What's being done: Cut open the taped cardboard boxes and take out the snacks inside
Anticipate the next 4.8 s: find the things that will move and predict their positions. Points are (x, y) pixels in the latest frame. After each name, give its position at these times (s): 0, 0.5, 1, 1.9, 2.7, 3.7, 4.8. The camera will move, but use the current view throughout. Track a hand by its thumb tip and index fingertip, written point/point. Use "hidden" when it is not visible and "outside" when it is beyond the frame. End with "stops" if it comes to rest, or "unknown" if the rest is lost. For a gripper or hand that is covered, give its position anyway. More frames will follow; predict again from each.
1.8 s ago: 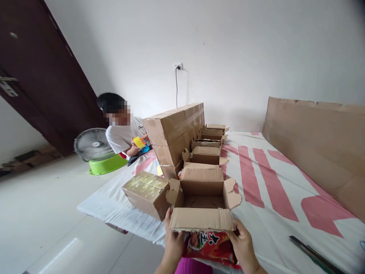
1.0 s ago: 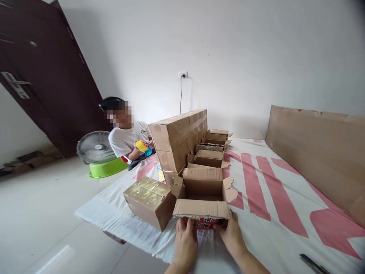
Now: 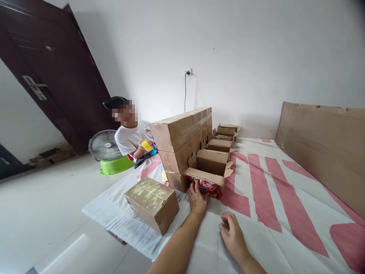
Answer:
cardboard box with yellowish tape: (152, 204) (152, 204) (153, 205) (261, 253) (264, 256) (272, 265) (262, 262)
green utility knife: outside outside outside outside outside outside (250, 258)
left hand: (205, 192)/(197, 181) (208, 218)/(206, 201) (132, 186)/(131, 191) (227, 241)/(223, 232) (235, 239)/(223, 226) (230, 241)/(231, 235) (229, 241)/(230, 219)
right hand: (223, 225)/(221, 220) (222, 224)/(221, 224) (218, 230)/(217, 224) outside outside outside (254, 239)/(256, 245)

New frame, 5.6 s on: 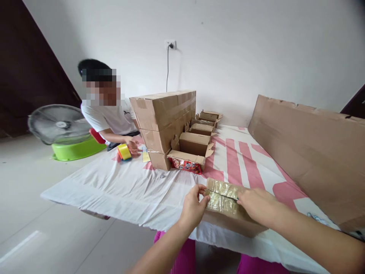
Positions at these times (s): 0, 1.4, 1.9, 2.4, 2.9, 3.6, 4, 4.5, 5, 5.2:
cardboard box with yellowish tape: (231, 207) (238, 209) (239, 210) (242, 210) (235, 203) (238, 208) (231, 207) (233, 207) stops
green utility knife: (238, 201) (253, 214) (276, 214) (274, 221) (290, 238) stops
left hand: (206, 197)/(206, 190) (232, 219)/(221, 203) (214, 204)/(208, 188) (230, 220)/(237, 214) (232, 224)/(222, 183) (220, 206)/(219, 182) (193, 187)/(197, 178) (205, 204)/(203, 198) (211, 196)/(208, 193) (211, 196)/(206, 194)
right hand: (240, 199)/(242, 203) (251, 231)/(250, 218) (272, 219)/(261, 201) (272, 214)/(274, 213) (236, 210)/(231, 201) (249, 206)/(246, 184) (251, 228)/(244, 203) (262, 223)/(270, 224) (262, 225)/(268, 222) (262, 224)/(266, 221)

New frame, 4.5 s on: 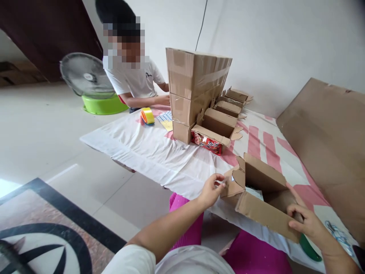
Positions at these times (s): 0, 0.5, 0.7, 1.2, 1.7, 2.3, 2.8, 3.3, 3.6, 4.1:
blue and white paper figure: outside outside outside outside outside outside (354, 271) outside outside (266, 258)
left hand: (226, 185)/(224, 179) (235, 179)/(231, 176) (234, 179)/(229, 176) (216, 194)/(210, 190) (251, 249)/(247, 245) (250, 243)/(240, 238) (249, 246)/(238, 243) (245, 245)/(236, 244) (244, 247)/(236, 244) (269, 258)/(262, 247)
right hand: (286, 219)/(291, 221) (285, 220)/(288, 219) (286, 220)/(287, 217) (283, 211)/(282, 196) (258, 254)/(251, 244) outside (363, 273)/(361, 273) outside outside (271, 257)/(273, 259)

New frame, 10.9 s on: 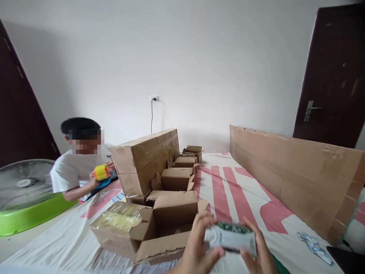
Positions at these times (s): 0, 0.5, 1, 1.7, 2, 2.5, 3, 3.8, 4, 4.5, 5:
cardboard box with yellowish tape: (173, 226) (173, 226) (173, 226) (173, 226) (173, 226) (173, 226) (177, 210) (179, 189) (180, 188) (180, 189) (175, 188)
green and white drink carton: (231, 238) (218, 183) (227, 190) outside outside (182, 256) (187, 238) (184, 211) (183, 212) (181, 211) (180, 212)
left hand: (220, 249)/(215, 220) (215, 177)/(214, 176) (220, 196)/(218, 182) outside/(203, 269) outside/(187, 266) outside/(172, 242) (178, 252)/(177, 238) (179, 221)/(177, 206) (178, 221)/(175, 206) (174, 221)/(172, 206) (173, 220)/(172, 207)

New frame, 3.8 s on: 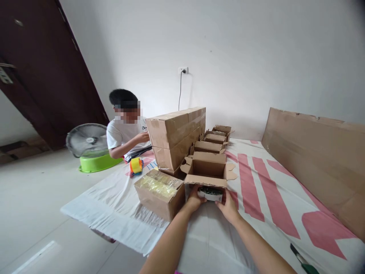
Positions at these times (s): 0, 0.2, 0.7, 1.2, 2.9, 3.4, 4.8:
green utility knife: (305, 263) (305, 263) (305, 263) (305, 263) (305, 263) outside (283, 251)
cardboard box with wrinkled yellow tape: (160, 193) (160, 193) (160, 193) (160, 193) (254, 254) (268, 255) (249, 255)
left hand: (205, 202)/(203, 187) (203, 201)/(201, 187) (200, 200)/(198, 186) (198, 199)/(197, 187) (216, 241)/(207, 220) (228, 243)/(230, 225) (214, 224)/(215, 226)
right hand: (217, 201)/(221, 187) (217, 207)/(220, 193) (215, 199)/(222, 187) (211, 202)/(216, 188) outside/(287, 256) outside (284, 260)/(275, 243)

